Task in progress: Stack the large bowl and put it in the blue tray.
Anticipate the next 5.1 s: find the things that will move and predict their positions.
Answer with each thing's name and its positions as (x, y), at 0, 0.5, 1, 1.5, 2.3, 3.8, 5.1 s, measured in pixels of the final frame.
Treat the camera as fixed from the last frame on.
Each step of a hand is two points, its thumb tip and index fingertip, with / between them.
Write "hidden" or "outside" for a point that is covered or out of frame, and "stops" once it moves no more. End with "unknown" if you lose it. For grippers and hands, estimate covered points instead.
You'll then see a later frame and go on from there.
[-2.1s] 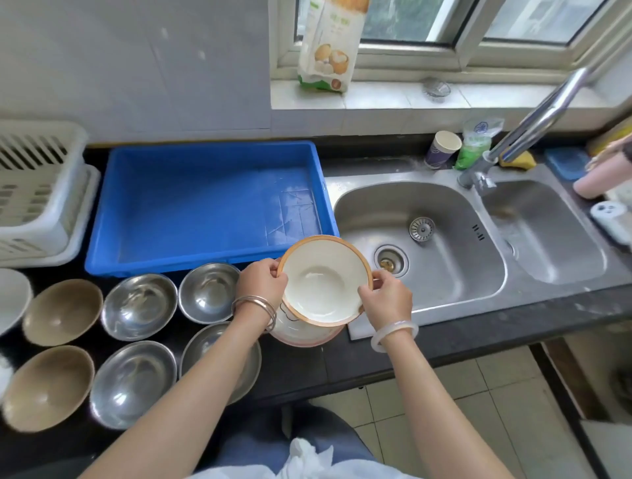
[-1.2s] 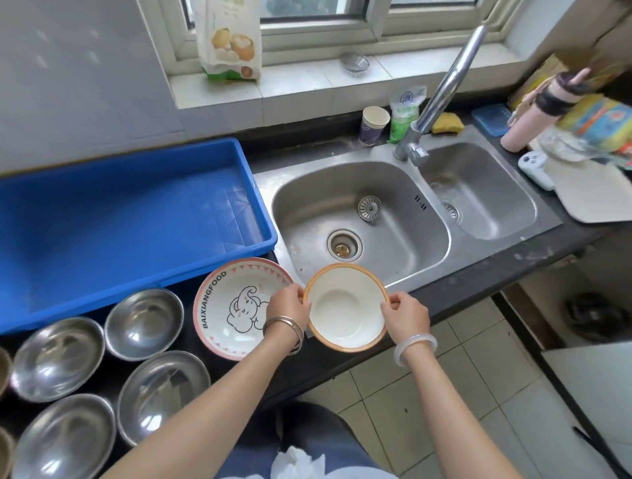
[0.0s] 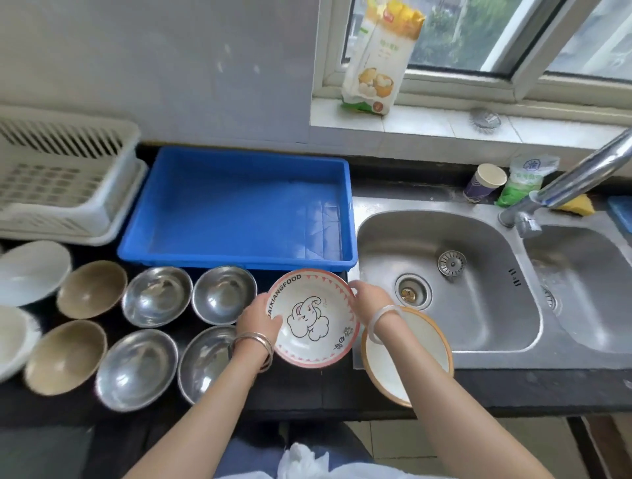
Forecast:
large orange-rimmed bowl: (407, 358) (407, 358) (407, 358) (407, 358) (407, 358) (407, 358) (305, 238)
large elephant-print bowl: (311, 318) (308, 317) (226, 220) (184, 186) (179, 186) (187, 198) (187, 198)
left hand: (278, 316)/(274, 300) (260, 314)/(267, 299) (207, 234)/(206, 229) (177, 209)/(178, 201) (176, 220)/(182, 217) (274, 254)/(284, 253) (261, 226)/(262, 227)
right hand: (350, 292)/(346, 289) (349, 286)/(341, 288) (307, 225)/(301, 222) (259, 211)/(259, 207) (237, 213)/(239, 212) (334, 255)/(327, 257) (346, 235)/(341, 241)

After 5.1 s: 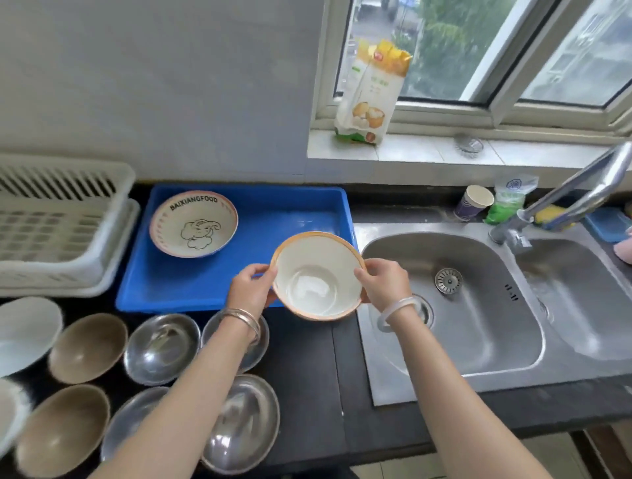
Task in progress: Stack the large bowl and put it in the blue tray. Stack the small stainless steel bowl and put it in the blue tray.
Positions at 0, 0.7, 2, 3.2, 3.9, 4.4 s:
large orange-rimmed bowl: (318, 276) (190, 212) (191, 219) stops
small stainless steel bowl: (237, 341) (237, 341) (237, 341) (239, 341) (255, 368) (253, 366)
small stainless steel bowl: (240, 425) (240, 425) (240, 425) (249, 412) (240, 384) (257, 395)
left hand: (273, 267)/(273, 268) (150, 220)/(157, 218) (164, 259)/(160, 253) (212, 392)/(217, 384) (216, 364)/(218, 358) (221, 370)/(220, 361)
right hand: (359, 270)/(353, 275) (230, 200)/(229, 205) (236, 213)/(230, 217) (279, 343)/(268, 347) (292, 357)/(285, 362) (282, 356)/(284, 348)

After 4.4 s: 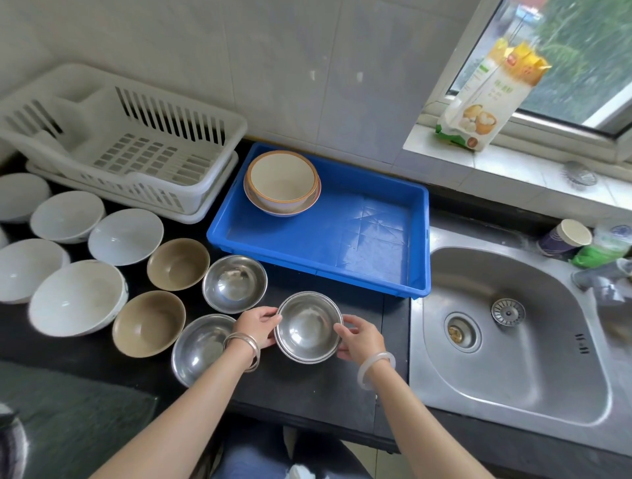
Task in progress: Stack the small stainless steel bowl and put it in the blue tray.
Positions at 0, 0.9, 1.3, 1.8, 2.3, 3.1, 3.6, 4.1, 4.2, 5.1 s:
small stainless steel bowl: (308, 325) (353, 221) (352, 212) (348, 194) stops
small stainless steel bowl: (300, 354) (349, 247) (347, 237) (343, 218) (343, 214) (348, 212) stops
small stainless steel bowl: (235, 283) (235, 283) (235, 283) (235, 283) (235, 283) (235, 283) (234, 284) (249, 288) (249, 294) (257, 313)
small stainless steel bowl: (202, 349) (202, 349) (202, 349) (202, 349) (202, 349) (202, 349) (219, 352) (235, 346) (247, 342) (257, 341)
left hand: (279, 319)/(278, 312) (328, 219)/(327, 216) (329, 214)/(329, 207) (330, 203)/(333, 203) (329, 202)/(329, 201) (246, 295)/(247, 281) (199, 318)/(207, 304) (209, 315)/(217, 312) (214, 314)/(221, 310) (233, 304)/(235, 301)
right hand: (335, 326)/(337, 320) (375, 224)/(376, 225) (373, 216)/(372, 217) (367, 204)/(366, 205) (367, 204)/(361, 204) (299, 276)/(292, 282) (263, 286)/(258, 286) (280, 288)/(273, 287) (282, 289)/(275, 287) (284, 309)/(287, 303)

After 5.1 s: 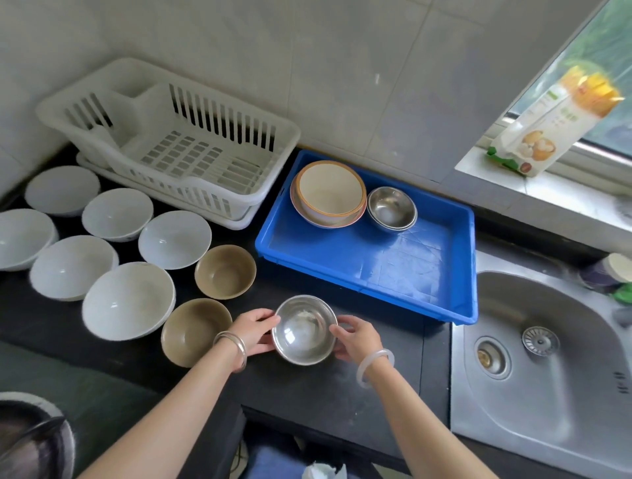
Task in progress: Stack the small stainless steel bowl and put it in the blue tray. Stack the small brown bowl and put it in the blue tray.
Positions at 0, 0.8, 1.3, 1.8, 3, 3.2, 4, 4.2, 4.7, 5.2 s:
small stainless steel bowl: (304, 329) (408, 216) (400, 200) stops
small stainless steel bowl: (302, 358) (404, 240) (397, 219) (395, 226) (397, 221) stops
small brown bowl: (225, 272) (225, 272) (225, 272) (225, 272) (225, 272) (225, 272) (212, 318) (208, 328) (212, 326) (329, 248)
small brown bowl: (196, 332) (196, 332) (196, 332) (196, 332) (196, 332) (202, 330) (210, 348) (220, 353) (226, 351) (326, 278)
left hand: (280, 318)/(281, 314) (384, 206)/(383, 207) (374, 196)/(376, 193) (382, 202)/(376, 197) (225, 319)/(221, 304) (191, 351)/(180, 332) (166, 340)/(173, 332) (173, 338)/(184, 334) (178, 339)/(183, 324) (301, 243)/(302, 240)
right hand: (330, 326)/(332, 320) (431, 220)/(424, 220) (423, 200)/(415, 203) (420, 208)/(411, 213) (289, 279)/(281, 288) (259, 274)/(261, 274) (243, 300)/(239, 304) (238, 308)/(235, 313) (238, 315)/(236, 307) (356, 253)/(348, 249)

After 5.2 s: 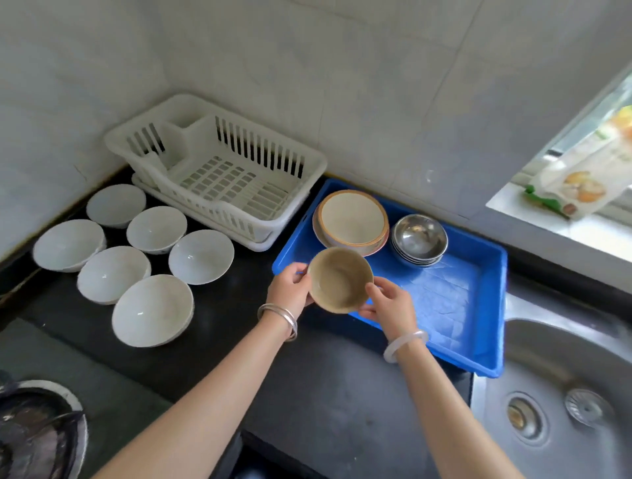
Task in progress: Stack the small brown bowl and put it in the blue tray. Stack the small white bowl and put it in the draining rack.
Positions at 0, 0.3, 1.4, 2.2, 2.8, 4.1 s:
small brown bowl: (340, 279) (433, 282) (464, 264) stops
small brown bowl: (339, 307) (420, 310) hidden hidden hidden hidden
small white bowl: (201, 257) (201, 257) (201, 257) (201, 257) (201, 257) (157, 297)
small white bowl: (153, 310) (153, 310) (153, 310) (153, 310) (153, 310) (154, 335)
left hand: (313, 272)/(314, 268) (408, 275)/(407, 271) (449, 272)/(448, 267) (427, 281)/(424, 278) (228, 310)/(225, 296) (114, 336)/(123, 323)
right hand: (368, 286)/(361, 282) (457, 302)/(447, 299) (475, 287)/(471, 281) (466, 296)/(457, 292) (286, 289)/(279, 294) (193, 286)/(187, 291)

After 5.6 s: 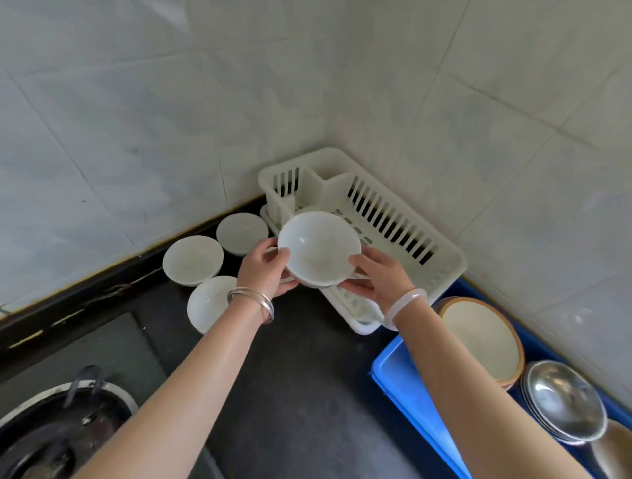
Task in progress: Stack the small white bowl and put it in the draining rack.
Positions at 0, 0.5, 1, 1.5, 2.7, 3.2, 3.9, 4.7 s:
small white bowl: (319, 247) (348, 209) (346, 210) stops
small white bowl: (316, 281) (347, 233) (344, 232) (344, 231) (339, 229) stops
small white bowl: (262, 264) (262, 264) (262, 264) (262, 264) (273, 271) (248, 271) (222, 301) (277, 259)
small white bowl: (211, 302) (211, 302) (211, 302) (211, 302) (223, 306) (222, 308) (225, 329) (276, 291)
left hand: (287, 249)/(284, 237) (326, 210)/(326, 202) (325, 210)/(326, 204) (326, 207)/(328, 211) (204, 326)/(185, 301) (197, 319)/(192, 302) (194, 318)/(194, 305) (243, 261)/(245, 249)
right hand: (348, 260)/(346, 249) (369, 216)/(369, 217) (368, 216)/(367, 217) (371, 214)/(368, 217) (286, 285)/(285, 286) (275, 277)/(267, 281) (248, 296)/(248, 298) (302, 263)/(299, 247)

